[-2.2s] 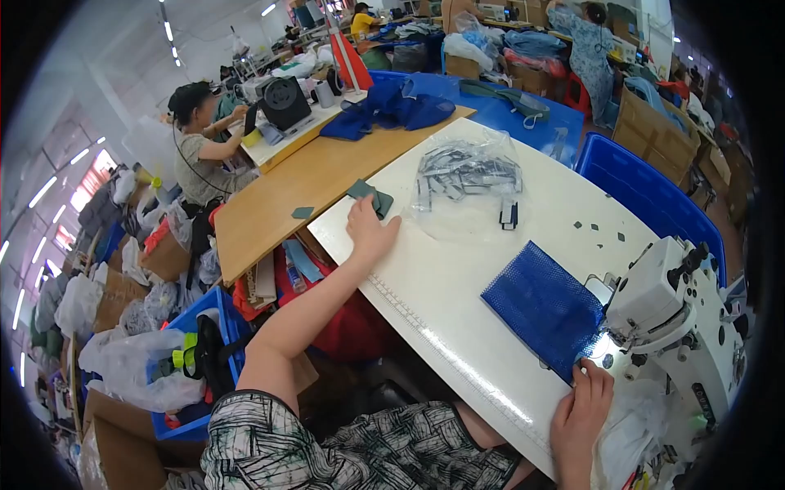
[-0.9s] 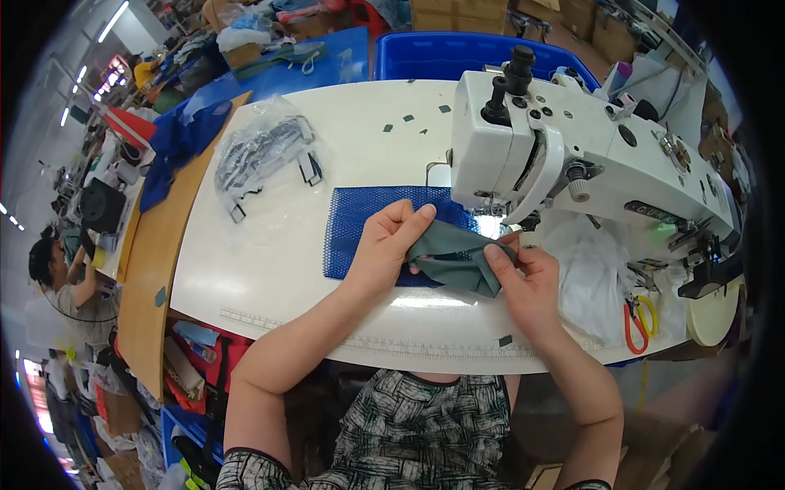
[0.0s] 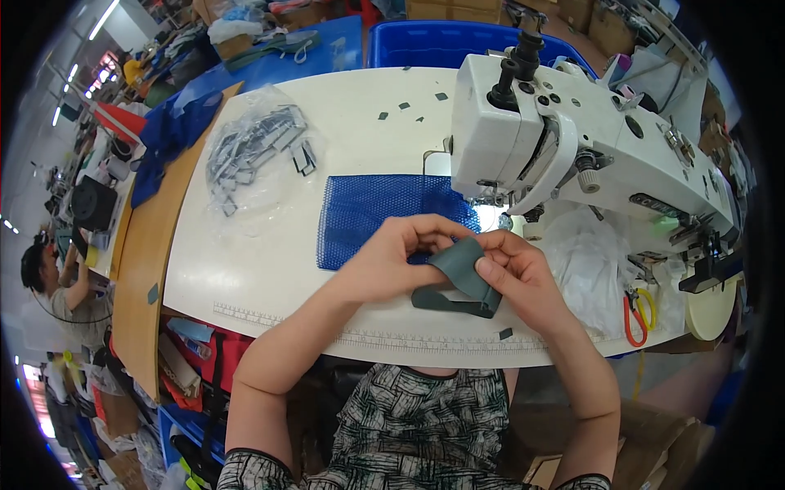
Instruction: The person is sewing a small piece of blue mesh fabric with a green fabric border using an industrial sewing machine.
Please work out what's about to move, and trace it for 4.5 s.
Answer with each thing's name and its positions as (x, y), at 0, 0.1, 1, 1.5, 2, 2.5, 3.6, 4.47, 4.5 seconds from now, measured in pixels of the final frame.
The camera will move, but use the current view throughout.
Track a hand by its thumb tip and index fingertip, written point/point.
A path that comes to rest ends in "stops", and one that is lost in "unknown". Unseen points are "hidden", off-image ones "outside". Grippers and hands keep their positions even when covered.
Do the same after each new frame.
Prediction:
dark green fabric band: (460, 279) (457, 268) (475, 249) (439, 271) (427, 249) (432, 258) (443, 293) (449, 265) (449, 266)
blue mesh fabric piece: (390, 218) (390, 218) (390, 218) (390, 218) (390, 218) (390, 218) (385, 242) (386, 229) (385, 229)
left hand: (448, 280)/(469, 240) (438, 264)/(458, 229) (427, 227)/(431, 206) (433, 233)/(438, 225) (401, 204)/(412, 194) (423, 239)/(435, 220) (408, 273)/(440, 257) (437, 239)/(453, 225) (441, 236)/(456, 224)
right hand: (478, 264)/(466, 247) (479, 262)/(468, 245) (507, 261)/(532, 262) (506, 278)/(485, 259) (476, 282)/(469, 269) (476, 281)/(472, 267) (462, 288)/(461, 266) (468, 303)/(453, 287) (467, 308)/(450, 295)

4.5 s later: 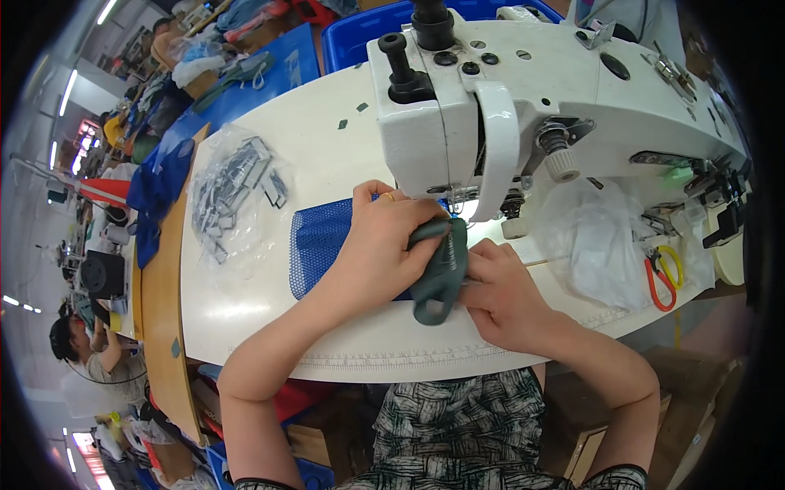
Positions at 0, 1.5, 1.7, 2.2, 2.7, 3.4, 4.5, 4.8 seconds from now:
dark green fabric band: (440, 269) (429, 251) (431, 252) (436, 251) (427, 253) (432, 243) (438, 242) (427, 230)
blue mesh fabric piece: (362, 249) (361, 246) (362, 249) (366, 249) (364, 251) (366, 238) (363, 215) (363, 211)
left hand: (424, 241)/(438, 224) (443, 233)/(425, 227) (439, 232)/(425, 228) (437, 230)/(436, 213) (438, 228)/(424, 213) (430, 217)/(424, 190) (436, 257)/(434, 232) (407, 244)/(392, 238)
right hand: (471, 308)/(449, 300) (457, 292)/(451, 271) (461, 293)/(454, 270) (464, 290)/(461, 269) (463, 286)/(459, 265) (465, 265)/(459, 246) (462, 268)/(466, 244) (458, 266)/(468, 244)

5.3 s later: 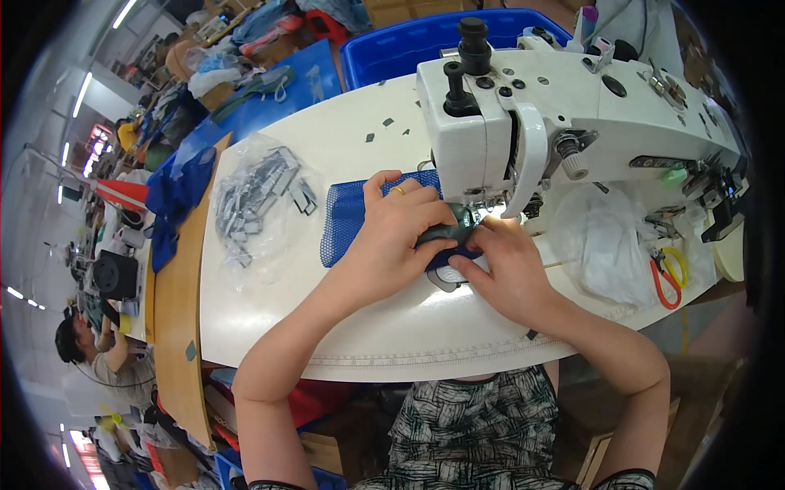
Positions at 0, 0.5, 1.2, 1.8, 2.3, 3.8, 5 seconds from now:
dark green fabric band: (453, 227) (472, 239) (467, 242) (462, 234) (462, 233) (463, 260) (455, 257)
blue mesh fabric piece: (386, 224) (387, 257) (394, 258) (394, 245) (391, 239) (393, 264) (391, 258)
left hand: (447, 248)/(443, 231) (459, 258)/(468, 251) (468, 280)/(477, 265) (458, 261)/(473, 247) (462, 255)/(474, 239) (472, 276)/(459, 273) (463, 273)/(471, 258)
right hand: (459, 263)/(471, 239) (472, 320)/(466, 308) (484, 313)/(479, 299) (483, 297)/(481, 274) (483, 289)/(483, 263) (482, 308)/(474, 293) (477, 303)/(478, 292)

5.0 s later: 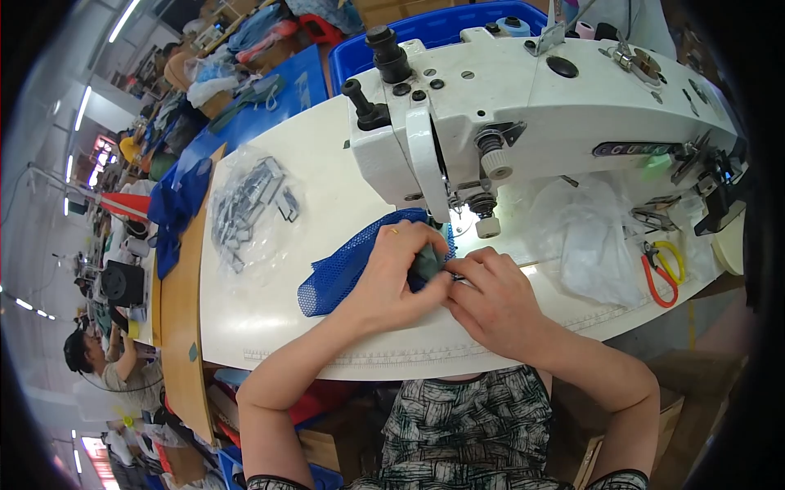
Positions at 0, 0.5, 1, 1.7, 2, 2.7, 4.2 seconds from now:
dark green fabric band: (428, 258) (427, 234) (421, 232) (446, 252) (442, 250) (448, 245) (446, 245)
left hand: (437, 274)/(444, 258) (422, 241)/(407, 242) (407, 249)/(400, 229) (427, 264)/(446, 252) (421, 262)/(440, 253) (427, 270)/(455, 251) (440, 268)/(445, 256)
right hand: (454, 303)/(455, 292) (453, 302)/(456, 291) (454, 302)/(452, 286) (461, 302)/(457, 287) (467, 301)/(458, 284) (469, 298)/(458, 276) (458, 302)/(456, 294)

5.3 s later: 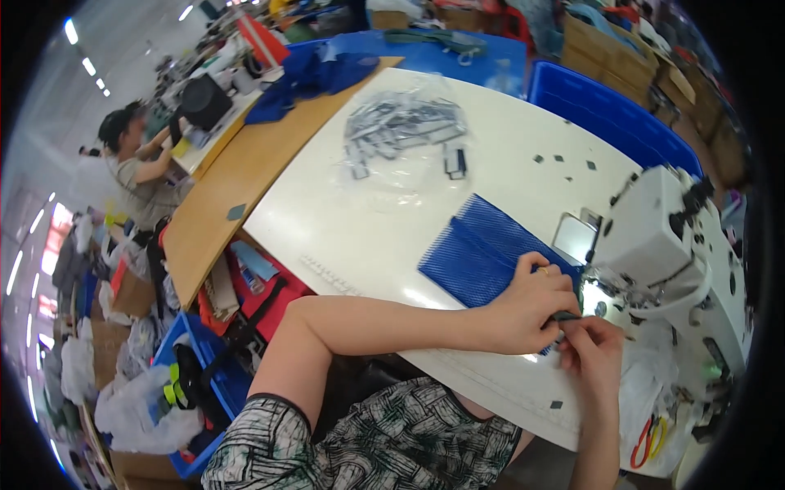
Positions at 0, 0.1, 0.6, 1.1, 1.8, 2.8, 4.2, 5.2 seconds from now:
dark green fabric band: (565, 318) (564, 314) (558, 317) (550, 296) (550, 302) (561, 308) (555, 302) (562, 292)
left hand: (550, 322)/(569, 318) (548, 318)/(565, 316) (558, 326)/(564, 318) (552, 314)/(549, 308) (551, 317)/(552, 304) (539, 312)/(546, 316) (552, 306)/(557, 302) (537, 296)/(554, 304)
right hand: (568, 323)/(562, 332) (574, 317)/(566, 330) (572, 317)/(566, 329) (561, 316)/(557, 325) (563, 319)/(566, 311) (534, 367)/(537, 348) (544, 352)/(556, 336) (543, 353)/(558, 329)

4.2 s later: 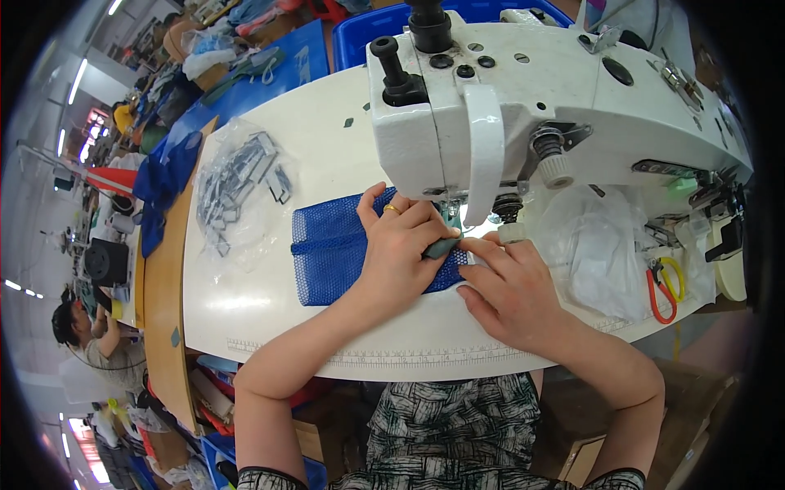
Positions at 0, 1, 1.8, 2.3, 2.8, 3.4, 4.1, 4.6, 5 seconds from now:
dark green fabric band: (443, 243) (447, 226) (438, 217) (440, 224) (440, 224) (452, 233) (444, 244) (446, 243) (434, 248)
blue mesh fabric piece: (365, 247) (367, 233) (366, 215) (374, 221) (383, 252) (369, 243) (362, 250) (368, 255) (363, 246)
left hand: (449, 245)/(449, 238) (425, 247)/(451, 241) (418, 237)/(447, 230) (376, 191)/(373, 187) (347, 222)/(344, 221) (423, 246)/(432, 226) (442, 282)/(431, 263) (423, 255)/(422, 250) (433, 264)/(446, 247)
right hand: (468, 293)/(468, 272) (470, 294)/(467, 264) (465, 286)/(464, 244) (468, 287)/(463, 246) (462, 274)/(465, 258) (454, 282)/(460, 260) (453, 305)/(448, 291) (458, 301)/(459, 281) (457, 308)/(439, 280)

